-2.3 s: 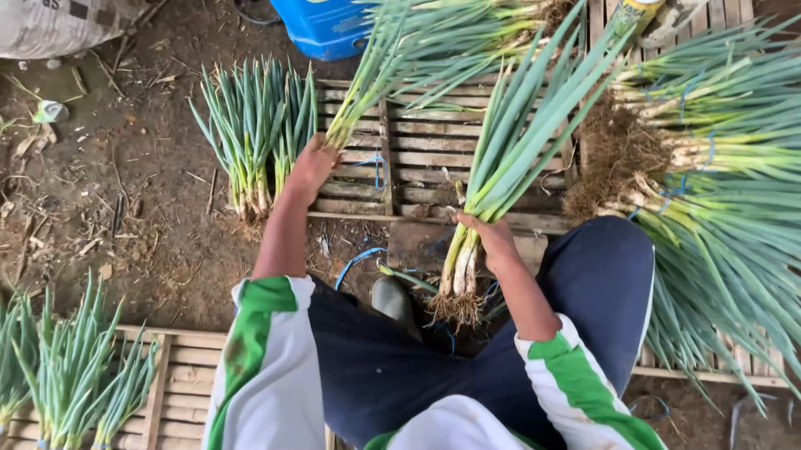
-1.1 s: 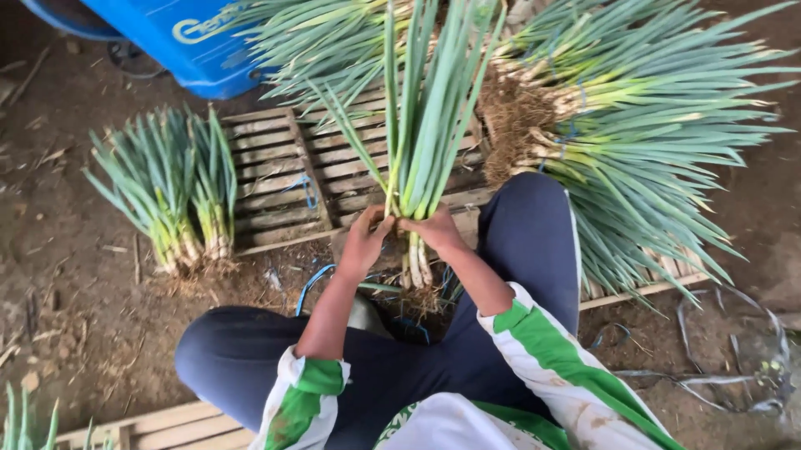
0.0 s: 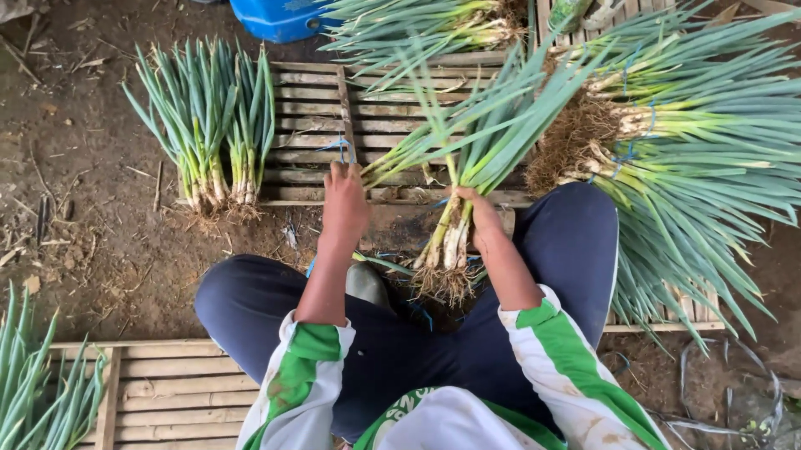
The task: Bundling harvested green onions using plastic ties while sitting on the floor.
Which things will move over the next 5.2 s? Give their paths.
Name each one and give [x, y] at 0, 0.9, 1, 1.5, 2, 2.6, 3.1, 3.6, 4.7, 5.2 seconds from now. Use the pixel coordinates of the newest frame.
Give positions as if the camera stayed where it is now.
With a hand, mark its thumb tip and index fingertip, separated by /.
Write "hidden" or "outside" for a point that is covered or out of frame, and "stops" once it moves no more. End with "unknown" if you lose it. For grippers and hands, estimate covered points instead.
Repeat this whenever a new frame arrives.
large bunch of green onions: [491, 156] [497, 148] [491, 150] [482, 150] [511, 145] [513, 147] [507, 145] [500, 141] [386, 119] [513, 154]
thin sprig of green onions: [411, 150] [314, 148] stops
left hand: [354, 199]/[356, 170] [393, 166]/[397, 162] [429, 175]/[427, 172] [438, 206]/[433, 183] [434, 225]/[432, 208] [457, 219]/[443, 198] [464, 237]/[433, 196] [458, 230]/[437, 191] [426, 192]/[413, 180] [453, 235]/[448, 201]
right hand: [457, 190]/[461, 192] [448, 184]/[471, 177] [442, 188]/[466, 181] [429, 186]/[466, 184] [462, 173]/[486, 179] [459, 176]/[479, 172] [453, 181]/[477, 173] [447, 183]/[465, 162] [447, 219]/[442, 211] [433, 198]/[462, 171]

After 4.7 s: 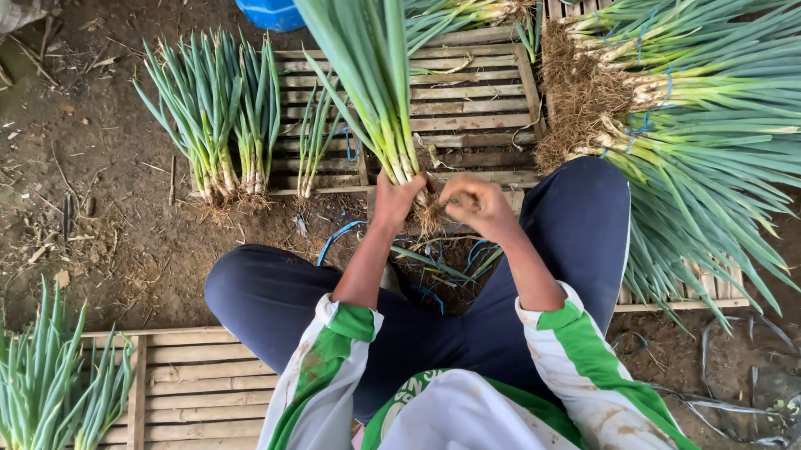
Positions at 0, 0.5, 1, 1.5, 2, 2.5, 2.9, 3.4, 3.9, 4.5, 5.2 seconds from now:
large bunch of green onions: [382, 106] [513, 137] [511, 137] [506, 135] [487, 128] [459, 129] [497, 139] [515, 137] [515, 140] [419, 117] [439, 121]
blue plastic tie: hidden hidden hidden hidden hidden hidden hidden hidden hidden [471, 193] [470, 214]
left hand: [425, 179]/[412, 167] [455, 222]/[448, 188] [466, 233]/[444, 191] [472, 224]/[445, 207] [459, 221]/[448, 216] [463, 230]/[453, 213] [453, 232]/[453, 213] [462, 222]/[440, 190] [453, 216]/[441, 192] [446, 205]/[439, 183] [461, 217]/[449, 190]
right hand: [447, 205]/[442, 197] [433, 185]/[462, 157] [439, 181]/[475, 166] [438, 183]/[471, 169] [465, 140]/[478, 153] [445, 173]/[451, 161] [431, 187]/[457, 160] [447, 180]/[460, 172] [439, 179]/[457, 174] [502, 157]/[495, 139] [453, 182]/[459, 182]

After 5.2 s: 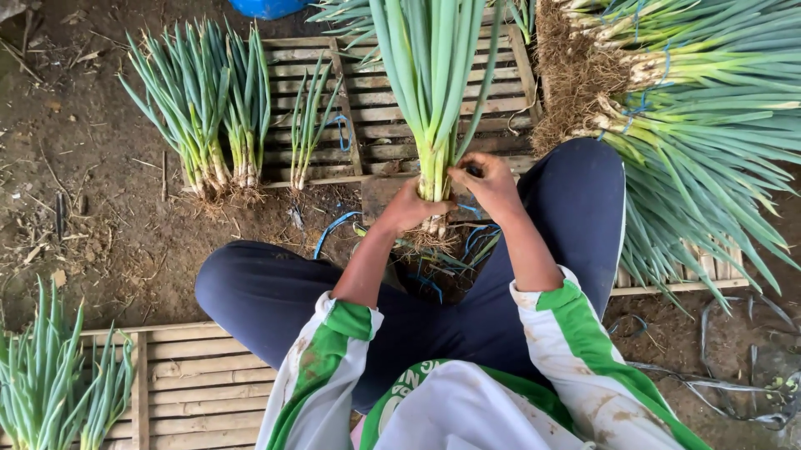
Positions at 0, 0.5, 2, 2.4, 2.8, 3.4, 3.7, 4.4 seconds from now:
large bunch of green onions: [433, 110] [446, 114] [447, 110] [517, 132] [512, 128] [471, 113] [483, 122] [498, 129]
blue plastic tie: [466, 207] [465, 211] hidden hidden hidden [404, 180] [404, 151] [414, 157]
left hand: [458, 208]/[445, 181] [458, 224]/[446, 192] [437, 202]/[429, 182] [442, 208]/[430, 178] [443, 204]/[432, 165] [441, 197]/[423, 153] [444, 209]/[431, 167] [450, 213]/[440, 173]
right hand: [449, 173]/[455, 173] [455, 163]/[456, 169] [454, 163]/[450, 161] [449, 172]/[453, 158] [449, 176]/[459, 150] [450, 179]/[445, 172] [448, 180]/[444, 173] [455, 181]/[468, 143]

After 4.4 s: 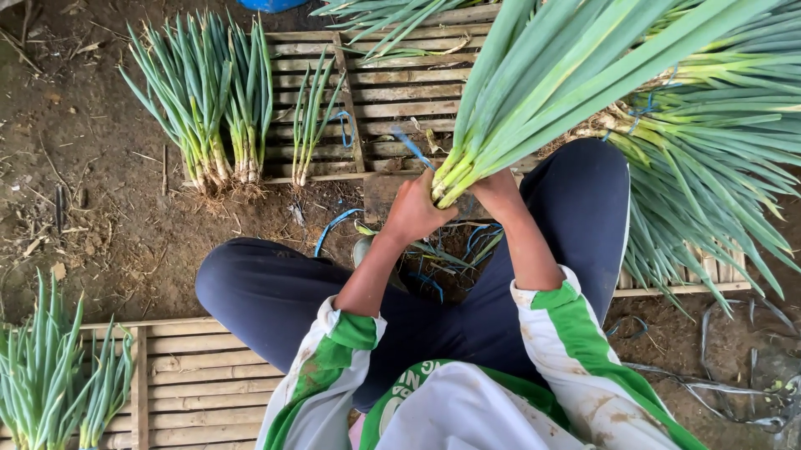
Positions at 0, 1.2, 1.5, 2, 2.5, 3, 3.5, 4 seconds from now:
large bunch of green onions: [503, 125] [424, 118] [426, 127] [438, 128] stops
blue plastic tie: [418, 153] [402, 151] [402, 196] [419, 181] [413, 184] [421, 174] [434, 184] [428, 186]
left hand: [453, 209]/[444, 169] [424, 193]/[409, 188] [430, 202]/[411, 192] [422, 202]/[408, 192] [415, 197]/[408, 193] [420, 198]/[420, 199] [423, 196]/[424, 193] [425, 195]/[420, 187]
right hand: [458, 177]/[472, 139] [422, 192]/[416, 191] [420, 194]/[414, 191] [419, 196]/[413, 192] [429, 191]/[424, 187] [439, 189]/[434, 185] [434, 191]/[433, 186] [433, 192]/[433, 185]

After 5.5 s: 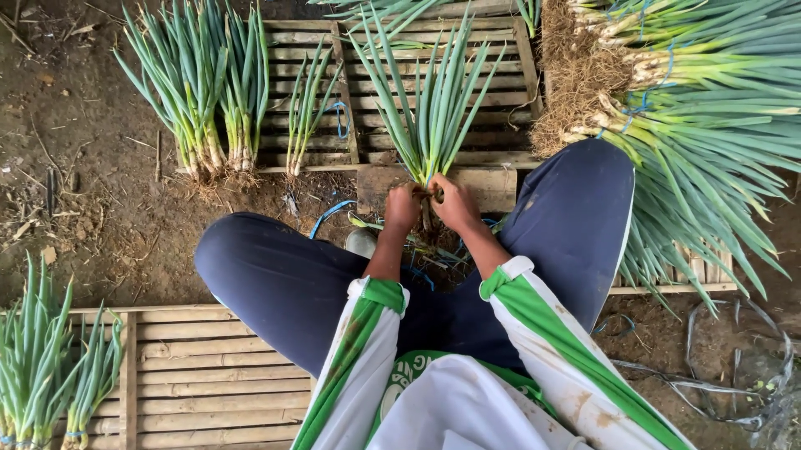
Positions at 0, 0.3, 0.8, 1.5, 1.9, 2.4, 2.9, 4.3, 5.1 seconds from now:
right hand: [434, 199]/[434, 191] [435, 198]/[428, 190] [437, 194]/[438, 184] [438, 196]/[441, 193] [437, 197]/[439, 193] [438, 199]/[443, 194] [437, 196]/[442, 192] [444, 195]/[440, 189] [452, 194]/[447, 191]

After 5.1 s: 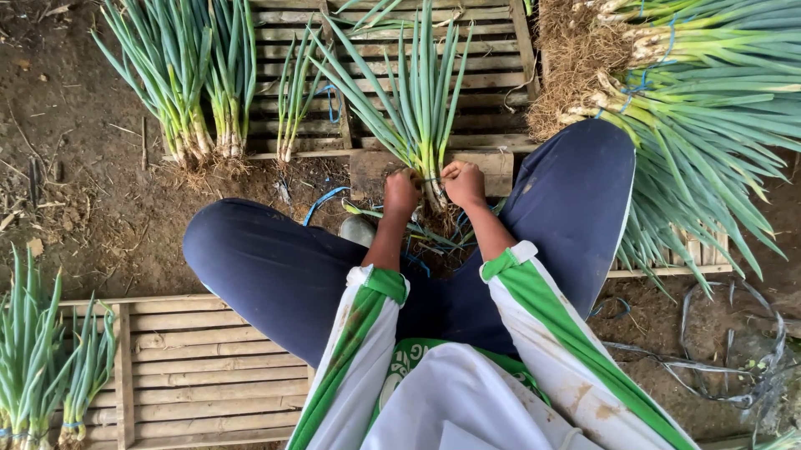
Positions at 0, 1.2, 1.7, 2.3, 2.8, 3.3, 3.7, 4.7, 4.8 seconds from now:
left hand: [423, 186]/[420, 183] [400, 182]/[397, 179] [399, 174]/[398, 173] [419, 172]/[412, 174] [423, 170]/[414, 178] [415, 186]/[417, 186] [412, 185]/[410, 191] [406, 188]/[405, 188] [404, 184]/[405, 184]
right hand: [448, 181]/[442, 178] [441, 189]/[437, 175] [441, 188]/[440, 175] [445, 186]/[444, 174] [446, 183]/[444, 167] [447, 184]/[444, 176] [448, 185]/[443, 184] [427, 176]/[441, 161] [427, 178]/[438, 163]

